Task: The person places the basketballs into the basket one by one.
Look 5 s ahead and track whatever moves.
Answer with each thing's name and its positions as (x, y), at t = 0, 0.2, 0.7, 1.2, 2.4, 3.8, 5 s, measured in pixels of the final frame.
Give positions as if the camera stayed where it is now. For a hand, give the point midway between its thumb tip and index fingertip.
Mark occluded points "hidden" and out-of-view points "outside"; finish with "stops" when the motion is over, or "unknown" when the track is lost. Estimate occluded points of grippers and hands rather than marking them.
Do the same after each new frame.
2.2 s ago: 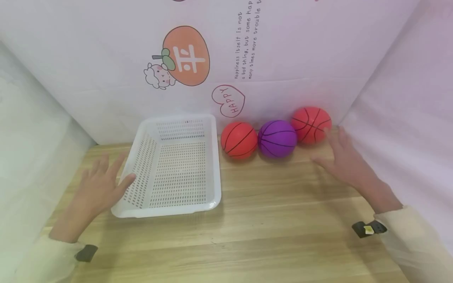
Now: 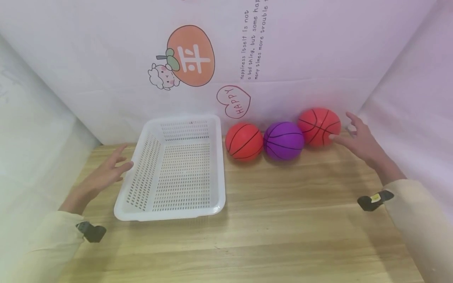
right hand: (343, 123) (344, 122) (340, 121) (338, 121) (329, 118) (336, 120) (333, 110)

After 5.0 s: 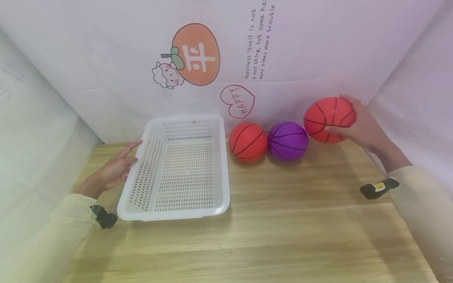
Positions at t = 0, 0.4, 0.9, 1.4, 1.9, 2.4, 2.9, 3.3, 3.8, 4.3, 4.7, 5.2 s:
red toy basketball: (329, 120) (331, 118) (326, 115) (320, 117) (320, 115) (314, 114) (307, 114) (303, 116) (296, 118) (291, 121) (287, 123) (280, 126)
right hand: (338, 111) (340, 108) (334, 107) (329, 108) (329, 107) (323, 106) (316, 106) (312, 108) (304, 111) (300, 115) (295, 117) (288, 120)

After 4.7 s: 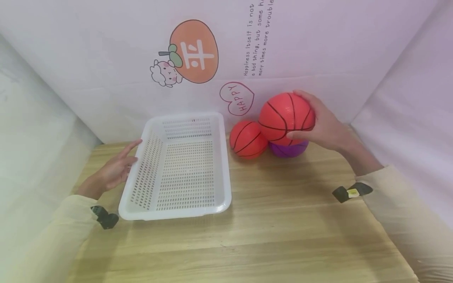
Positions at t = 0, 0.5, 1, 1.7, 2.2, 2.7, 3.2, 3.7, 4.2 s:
red toy basketball: (287, 119) (280, 123) (274, 125) (266, 127) (257, 130) (250, 135) (243, 139) (234, 142) (227, 144)
right hand: (295, 113) (288, 117) (281, 119) (273, 121) (265, 124) (256, 129) (249, 134) (240, 137) (233, 138)

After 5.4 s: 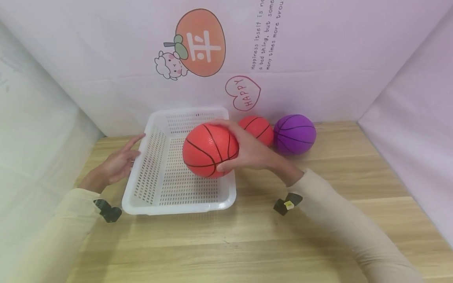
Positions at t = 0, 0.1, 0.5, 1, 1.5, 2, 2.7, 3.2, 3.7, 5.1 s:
red toy basketball: (210, 151) (208, 152) (202, 159) (196, 166) (194, 173) (195, 176) stops
right hand: (217, 145) (215, 146) (206, 155) (199, 162) (197, 172) (195, 176) (194, 182) (192, 180) (192, 180) (195, 172)

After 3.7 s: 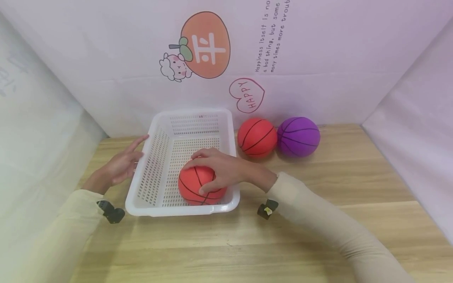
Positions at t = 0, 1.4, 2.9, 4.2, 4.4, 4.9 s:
red toy basketball: (202, 181) (202, 180) (202, 171) stops
right hand: (196, 182) (199, 174) (218, 163) (242, 154) (246, 153) (255, 149)

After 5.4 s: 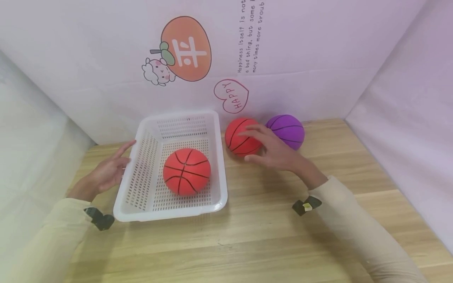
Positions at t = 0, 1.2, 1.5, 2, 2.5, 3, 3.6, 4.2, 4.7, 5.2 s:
right hand: (246, 147) (266, 137) (271, 136) (280, 133) (287, 130) (294, 124) (304, 120) (312, 122) (316, 123) (318, 125)

